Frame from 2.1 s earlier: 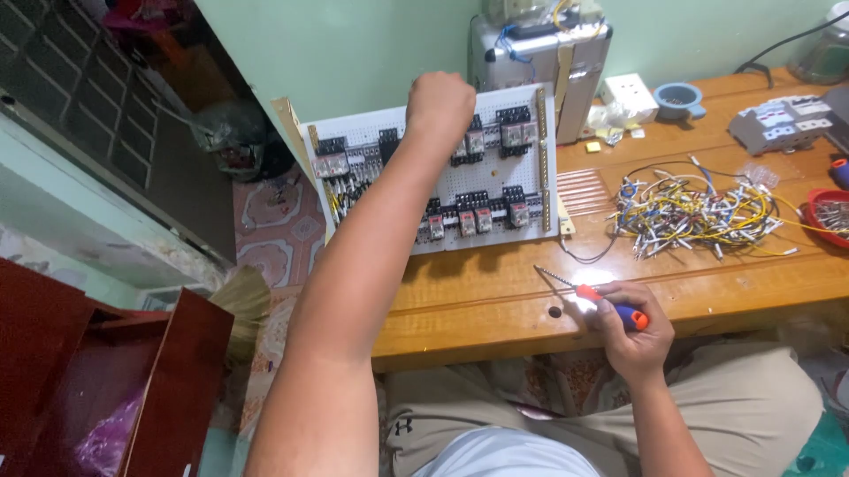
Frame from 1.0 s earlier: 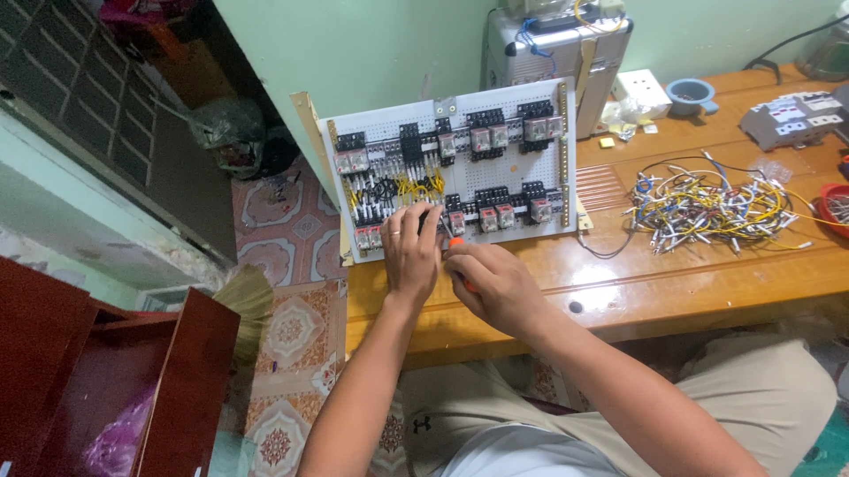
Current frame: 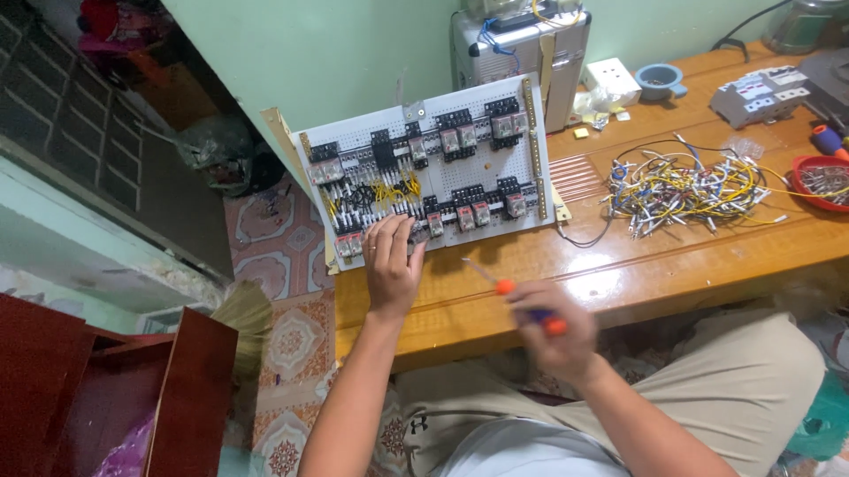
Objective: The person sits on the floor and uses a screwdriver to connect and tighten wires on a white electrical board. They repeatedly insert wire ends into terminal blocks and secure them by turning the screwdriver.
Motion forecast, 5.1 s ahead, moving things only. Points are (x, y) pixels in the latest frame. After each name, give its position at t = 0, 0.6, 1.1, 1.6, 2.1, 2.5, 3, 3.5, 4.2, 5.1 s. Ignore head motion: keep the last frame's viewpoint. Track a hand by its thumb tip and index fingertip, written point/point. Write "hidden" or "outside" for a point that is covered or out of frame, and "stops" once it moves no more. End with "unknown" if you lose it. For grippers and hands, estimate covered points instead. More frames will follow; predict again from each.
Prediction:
orange and blue screwdriver: (517, 294) (581, 284) (577, 283) (578, 285) (578, 286) (579, 287) (576, 289) (574, 287) (574, 287) (465, 184)
left hand: (423, 240)/(413, 221) (447, 233)/(445, 207) (445, 226)/(445, 202) (448, 223)/(446, 215) (451, 203)/(452, 210) (451, 201)/(452, 206) (448, 201)/(453, 207) (437, 209)/(417, 184) (418, 190)/(406, 180) (417, 182)/(413, 188)
right hand: (515, 317)/(513, 309) (591, 285)/(593, 284) (583, 287)/(585, 286) (583, 288)/(585, 286) (585, 289)/(587, 288) (583, 290)/(586, 289) (581, 292)/(583, 291) (578, 291)/(582, 289) (576, 291)/(578, 291) (455, 202)/(448, 180)

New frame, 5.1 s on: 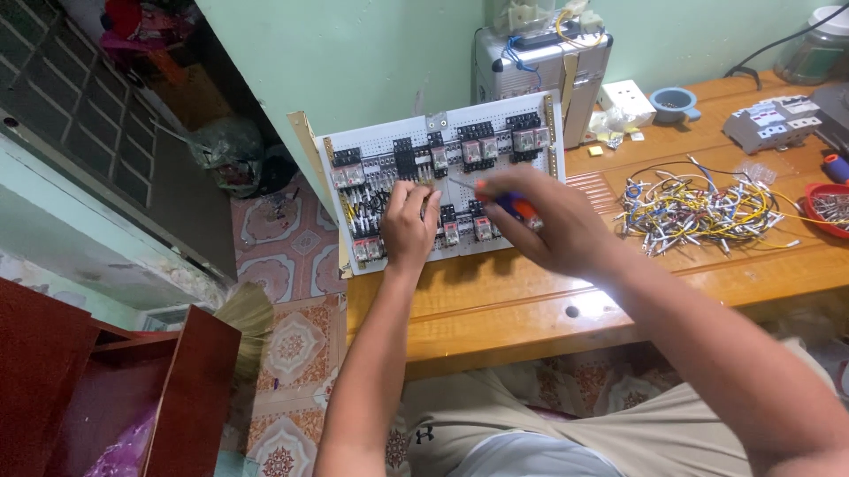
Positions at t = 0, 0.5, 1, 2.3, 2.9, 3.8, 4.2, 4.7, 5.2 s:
orange and blue screwdriver: (494, 195) (442, 177) (440, 170) (437, 167) (425, 173) (426, 170) (424, 165) stops
left hand: (435, 191)/(431, 196) (433, 191)/(427, 197) (443, 196)/(431, 201) (435, 195)/(436, 195) (422, 197)/(432, 200) (432, 201)/(433, 206) (427, 200)/(432, 199) stops
right hand: (482, 212)/(477, 190) (428, 182)/(433, 176) (428, 175)/(430, 170) (427, 172)/(425, 164) (417, 181)/(420, 173) (433, 184)/(419, 175) (428, 182)/(424, 169) (430, 188)/(416, 178) (433, 180)/(428, 177)

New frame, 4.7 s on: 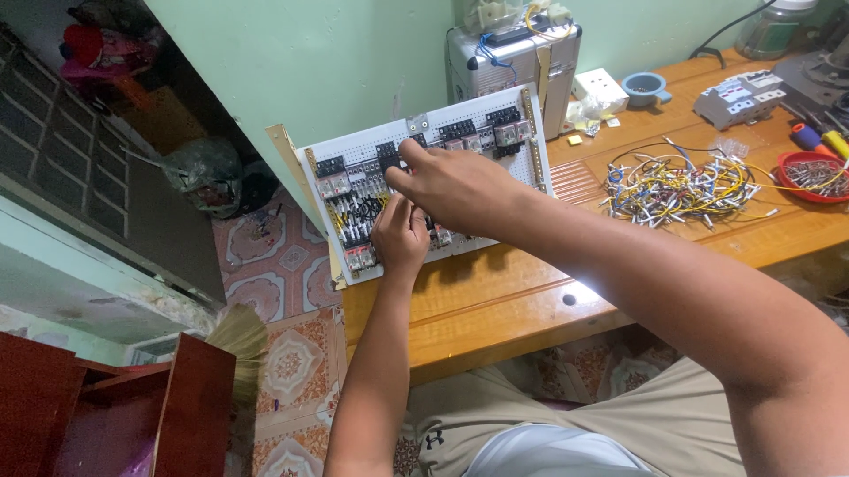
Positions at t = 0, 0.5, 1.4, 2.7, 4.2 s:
orange and blue screwdriver: (409, 170) (408, 166) (435, 201) (446, 265) (435, 236)
right hand: (420, 186)/(405, 178) (422, 178)/(417, 176) (425, 207)/(432, 189) (439, 283)/(434, 267) (437, 253)/(440, 241)

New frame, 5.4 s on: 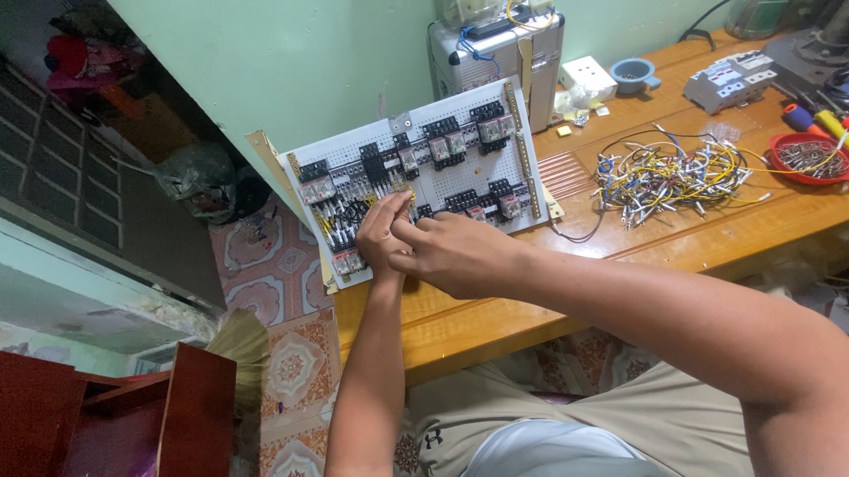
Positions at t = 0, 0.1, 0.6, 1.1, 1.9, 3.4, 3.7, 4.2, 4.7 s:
orange and blue screwdriver: (414, 248) (412, 246) (420, 233) (420, 231) (419, 228) (423, 233) stops
left hand: (410, 202)/(411, 193) (406, 201)/(407, 194) (392, 198)/(394, 195) (394, 199)/(393, 194) (395, 198)/(393, 193) (399, 198)/(400, 194) stops
right hand: (423, 266)/(400, 256) (422, 257)/(403, 250) (429, 254)/(420, 235) (433, 261)/(432, 235) (423, 251)/(425, 227) (430, 250)/(428, 232) (427, 246)/(439, 231) (428, 231)/(439, 224) (429, 247)/(436, 234)

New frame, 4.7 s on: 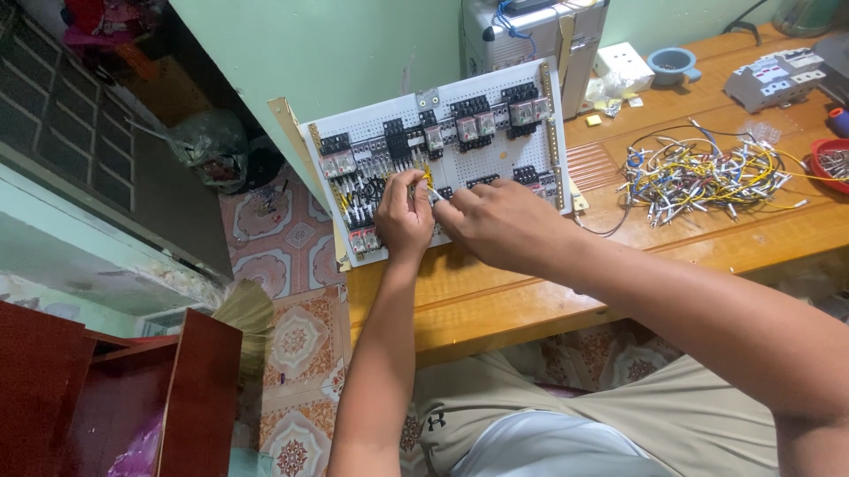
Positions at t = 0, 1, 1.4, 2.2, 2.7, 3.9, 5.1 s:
orange and blue screwdriver: (448, 212) (446, 221) (454, 222) (611, 260) (611, 255) (601, 253) (585, 218)
short yellow wire with white ends: hidden hidden hidden hidden (677, 140) (423, 174) (412, 180)
left hand: (420, 180)/(422, 175) (420, 179)/(421, 173) (421, 178)/(422, 171) (657, 163)/(662, 155) (671, 153)/(676, 136) (435, 182)/(420, 170) (419, 170)/(417, 167)
right hand: (449, 231)/(457, 218) (448, 249)/(450, 226) (453, 244)/(463, 224) (632, 254)/(629, 250) (632, 250)/(630, 244) (626, 246)/(622, 240) (604, 213)/(608, 196)

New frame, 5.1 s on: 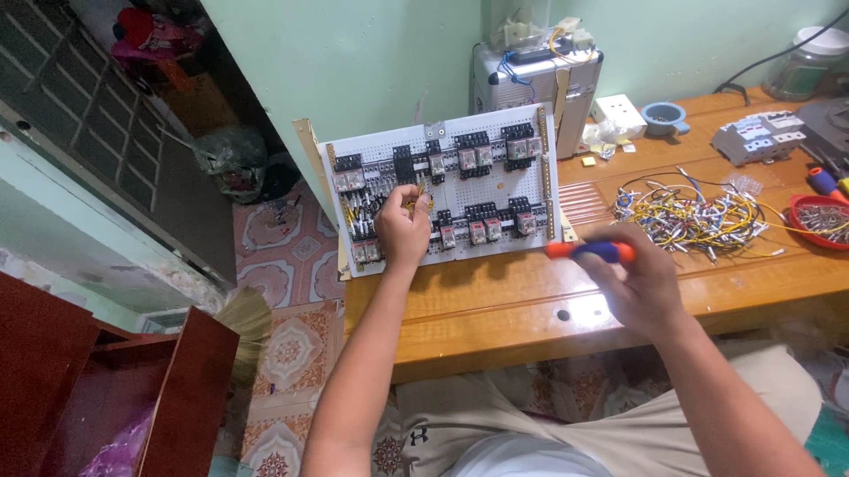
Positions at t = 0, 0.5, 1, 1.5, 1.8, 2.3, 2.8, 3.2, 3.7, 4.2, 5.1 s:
orange and blue screwdriver: (568, 250) (433, 175) (431, 169) (427, 174) (418, 177) (416, 181) (415, 178) (415, 179) (415, 177) (416, 167) (421, 173)
left hand: (422, 195)/(420, 193) (420, 197)/(420, 189) (421, 199)/(421, 190) (421, 202)/(424, 196) (418, 209)/(423, 202) (420, 206)/(425, 197) (422, 210)/(422, 193) (422, 210)/(429, 198) (411, 205)/(409, 194) (416, 201)/(404, 189) (435, 230)/(425, 190)
right hand: (584, 248)/(590, 233) (433, 186)/(434, 166) (426, 178)/(431, 159) (407, 190)/(425, 178) (412, 191)/(412, 179) (419, 190)/(393, 179) (417, 184)/(398, 179) (418, 187)/(393, 180) (425, 188)/(410, 181) (426, 180)/(412, 169) (429, 199)/(419, 178)

